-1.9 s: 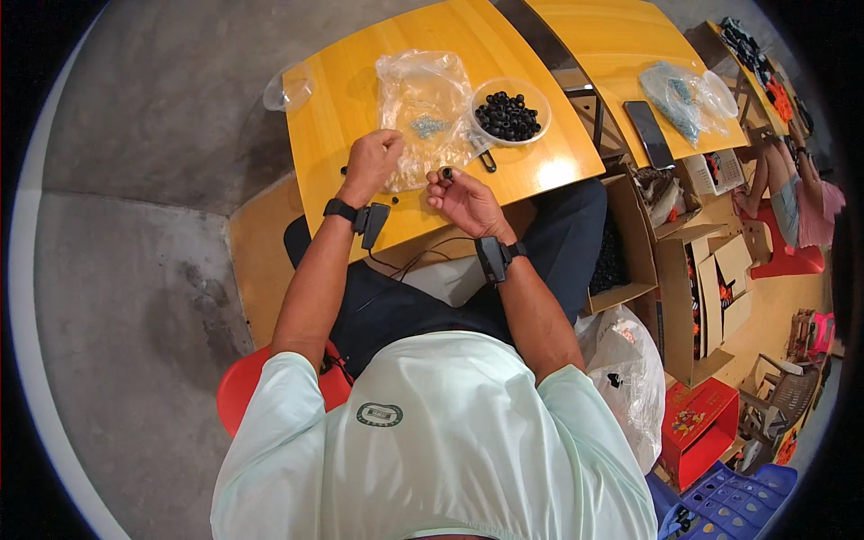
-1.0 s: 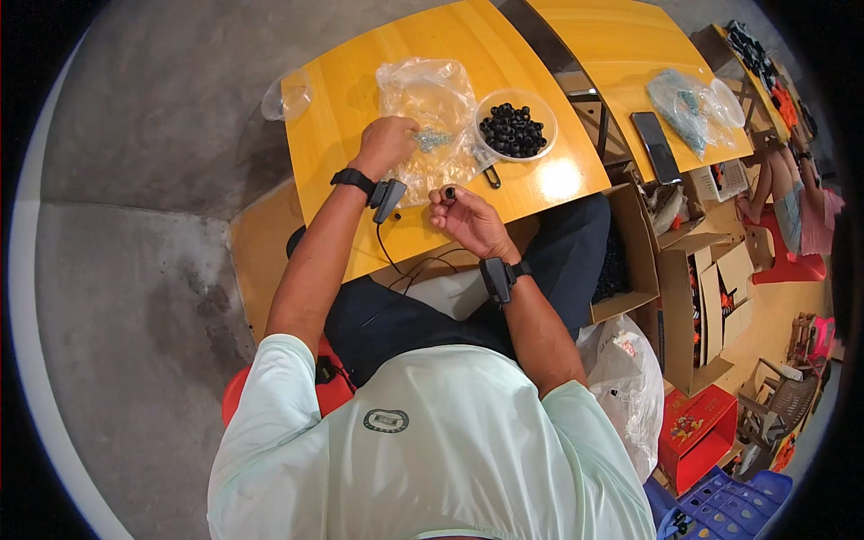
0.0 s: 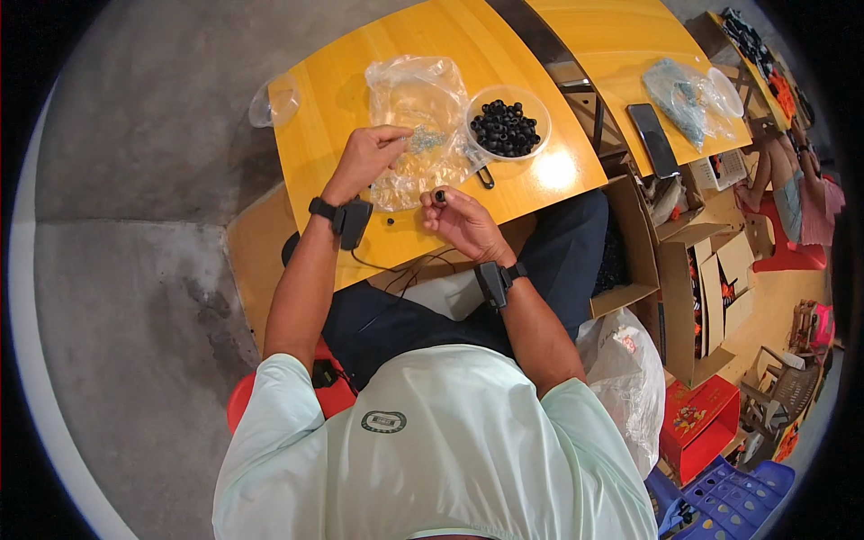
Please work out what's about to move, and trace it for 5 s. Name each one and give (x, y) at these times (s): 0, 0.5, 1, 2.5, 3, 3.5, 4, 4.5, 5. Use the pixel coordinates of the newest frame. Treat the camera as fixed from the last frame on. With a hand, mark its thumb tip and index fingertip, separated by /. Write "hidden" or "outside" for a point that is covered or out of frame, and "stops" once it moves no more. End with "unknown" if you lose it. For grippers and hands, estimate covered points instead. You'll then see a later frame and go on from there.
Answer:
black plastic cord-lock shell: (440, 197) (438, 190) (436, 192) (441, 193) (439, 202) (480, 221) (455, 235) (454, 240) (450, 240)
small black plastic plunger: (390, 220) (390, 220) (390, 220) (390, 220) (390, 220) (390, 220) (392, 220) (439, 250) (440, 248)
left hand: (402, 146)/(409, 136) (420, 192)/(423, 188) (427, 195)/(433, 191) (435, 201)/(439, 189) (438, 214)/(437, 196) (390, 242)/(387, 236) (397, 224)/(393, 216) (440, 251)/(445, 237) (437, 247)/(442, 237)
right hand: (450, 192)/(439, 200) (447, 189)/(432, 191) (445, 189)/(432, 191) (449, 191)/(436, 196) (449, 198)/(431, 201) (486, 219)/(473, 227) (464, 230)/(452, 241) stops

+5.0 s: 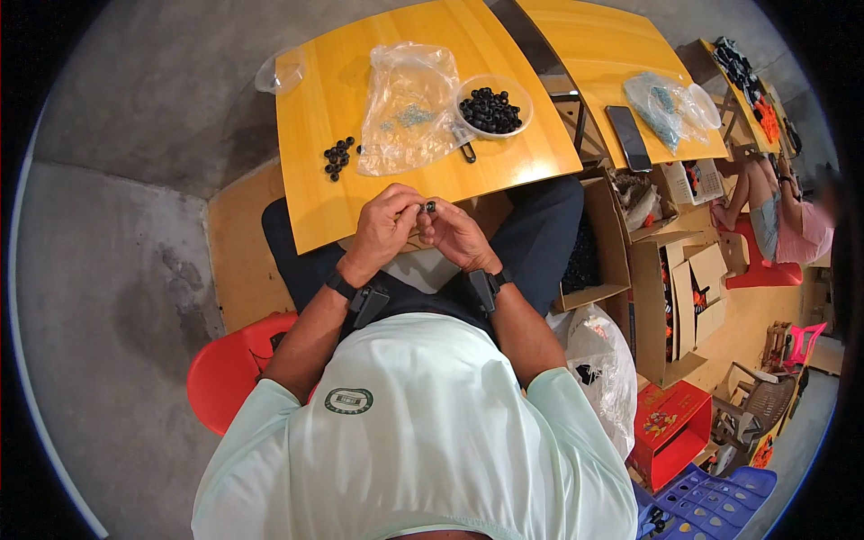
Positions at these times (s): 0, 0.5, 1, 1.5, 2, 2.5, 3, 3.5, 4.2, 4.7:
right hand: (442, 203)/(427, 211) (442, 200)/(429, 206) (441, 202)/(425, 208) (439, 204)/(424, 212) (434, 205)/(419, 214) (432, 207)/(420, 217) (429, 208)/(422, 217) (425, 204)/(419, 214) stops

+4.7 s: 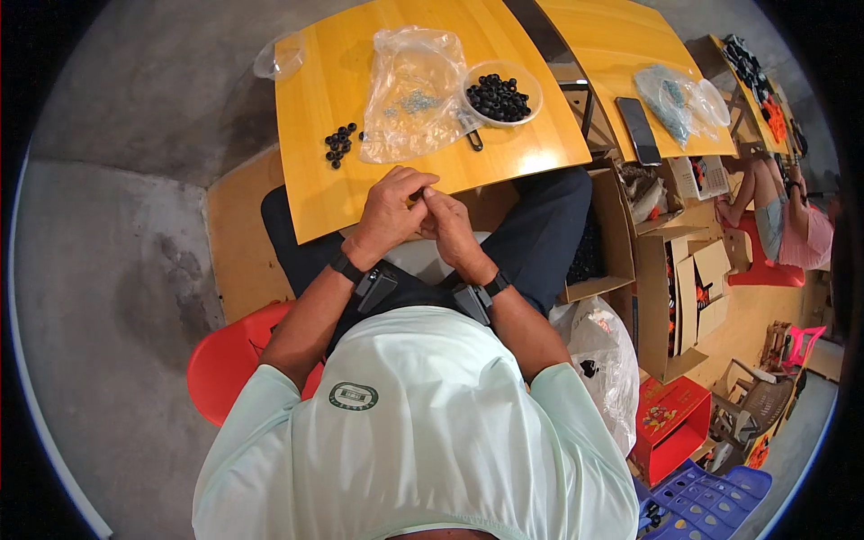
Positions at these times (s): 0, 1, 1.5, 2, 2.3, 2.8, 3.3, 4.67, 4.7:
left hand: (424, 196)/(431, 180) (439, 187)/(438, 197) (437, 180)/(444, 183) (429, 196)/(430, 182) (425, 196)/(426, 184) (423, 207)/(427, 189) (415, 202)/(425, 190) (453, 181)/(449, 184) (452, 178)/(449, 181)
right hand: (431, 188)/(418, 204) (426, 196)/(412, 205) (437, 180)/(414, 187) (445, 179)/(419, 185) (441, 184)/(416, 188) (439, 186)/(415, 192) (446, 185)/(419, 195) (433, 190)/(419, 188) (432, 187)/(419, 186)

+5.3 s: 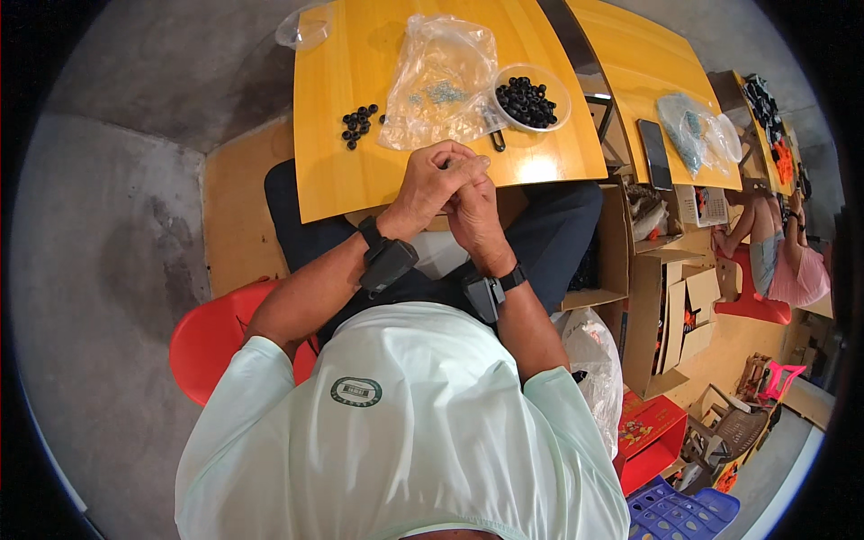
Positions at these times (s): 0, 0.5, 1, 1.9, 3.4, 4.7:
left hand: (479, 163)/(475, 165) (472, 165)/(473, 162) (458, 179)/(463, 160) (454, 184)/(456, 173) (483, 169)/(487, 170) (409, 137)/(423, 144)
right hand: (452, 166)/(440, 162) (448, 170)/(437, 162) (474, 167)/(452, 166) (469, 170)/(443, 172) (453, 173)/(444, 169) (523, 171)/(504, 172)

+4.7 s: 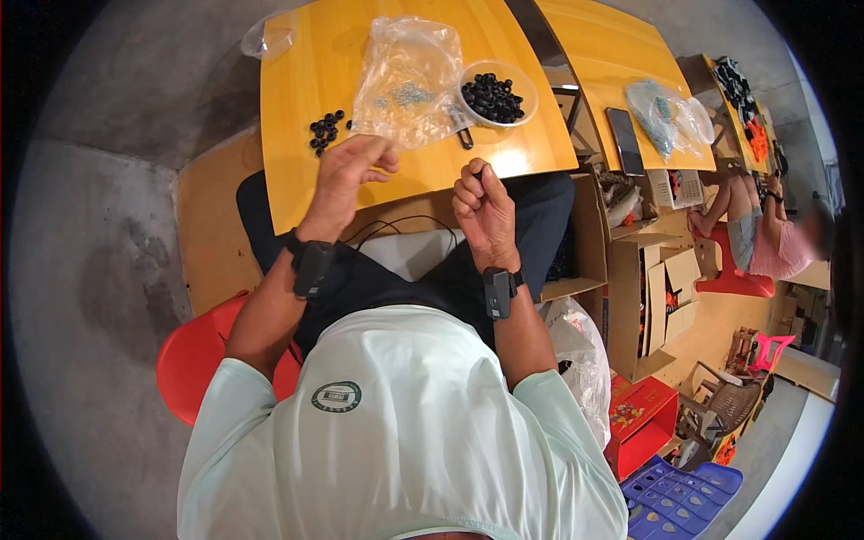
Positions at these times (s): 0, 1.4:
left hand: (377, 142)/(391, 148) (321, 130)/(320, 124)
right hand: (492, 168)/(473, 170) (581, 187)/(569, 178)

